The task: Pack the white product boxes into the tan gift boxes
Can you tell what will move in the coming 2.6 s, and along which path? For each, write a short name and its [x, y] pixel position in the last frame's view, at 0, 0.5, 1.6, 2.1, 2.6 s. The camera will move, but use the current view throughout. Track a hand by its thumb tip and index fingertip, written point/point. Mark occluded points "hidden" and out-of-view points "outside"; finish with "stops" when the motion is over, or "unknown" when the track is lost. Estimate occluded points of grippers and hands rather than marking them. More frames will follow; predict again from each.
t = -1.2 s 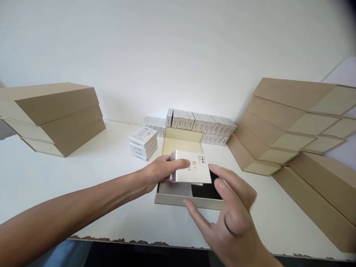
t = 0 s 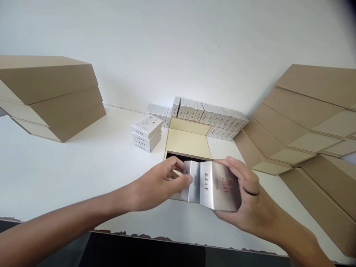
pair of white product boxes: [214, 185] [217, 179] [208, 184] stops
tan gift box with hinged lid: [188, 165] [188, 165] [188, 165] [188, 165] [195, 170]
left hand: [196, 182]/[189, 172] [187, 205]/[193, 174] [184, 206]/[200, 185] [183, 128]/[182, 119] [181, 127]/[180, 122]
right hand: [217, 196]/[228, 158] [223, 190]/[214, 154] [215, 208]/[202, 187] [208, 206]/[203, 191] [209, 208]/[202, 190]

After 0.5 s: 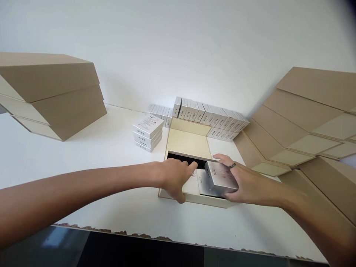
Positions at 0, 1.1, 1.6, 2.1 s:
pair of white product boxes: [217, 179] [208, 184] stops
left hand: [188, 205]/[193, 174] [184, 206]/[200, 185] [184, 129]/[183, 120] [181, 128]/[180, 122]
right hand: [223, 190]/[215, 154] [215, 209]/[202, 187] [209, 206]/[203, 192] [209, 208]/[202, 191]

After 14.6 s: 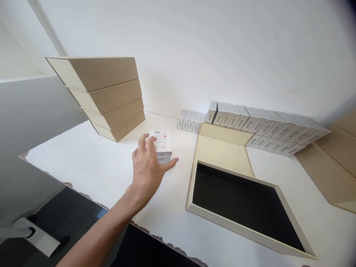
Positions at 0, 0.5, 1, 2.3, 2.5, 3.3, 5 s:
white product box: [161, 142] [146, 145] [188, 185] [203, 215] [214, 222] [211, 198] hidden
white product box: [163, 154] [150, 154] [199, 210] [229, 253] [245, 261] [258, 199] [201, 188]
tan gift box with hinged lid: [236, 193] [236, 193] [236, 193] [236, 193] [236, 193] [226, 190] [229, 194]
left hand: [171, 159]/[156, 141] [152, 157]/[137, 147] [170, 194]/[189, 191] [187, 205]/[211, 238] [183, 205]/[207, 251] [187, 217]/[200, 163] [191, 217]/[204, 165]

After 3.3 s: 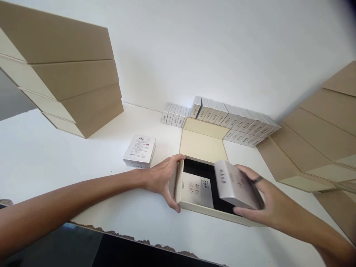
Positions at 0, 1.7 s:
white product box: [236, 186] [192, 185]
right hand: [233, 203]/[234, 164] [195, 160]/[192, 148]

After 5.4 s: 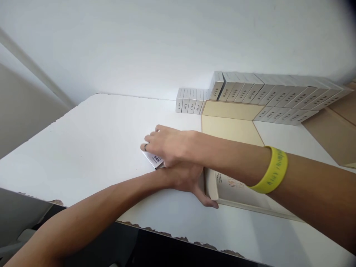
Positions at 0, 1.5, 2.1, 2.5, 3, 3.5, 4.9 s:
pair of white product boxes: [154, 154] [288, 193] [287, 196] [289, 197] [288, 197] [291, 197] [286, 199]
tan gift box with hinged lid: [242, 174] [252, 174] [247, 175] [247, 175] [247, 174] [247, 174] [252, 176]
left hand: [215, 205]/[216, 153] [209, 208]/[219, 154] [209, 206]/[219, 155] [210, 207]/[218, 154] [208, 206]/[217, 154] [208, 204]/[218, 154] [224, 195]/[223, 146]
right hand: [166, 164]/[149, 154] [322, 195]/[327, 203] [288, 230]/[272, 193] [285, 223]/[254, 175] [281, 228]/[252, 177] [289, 234]/[254, 174] [286, 225]/[267, 203]

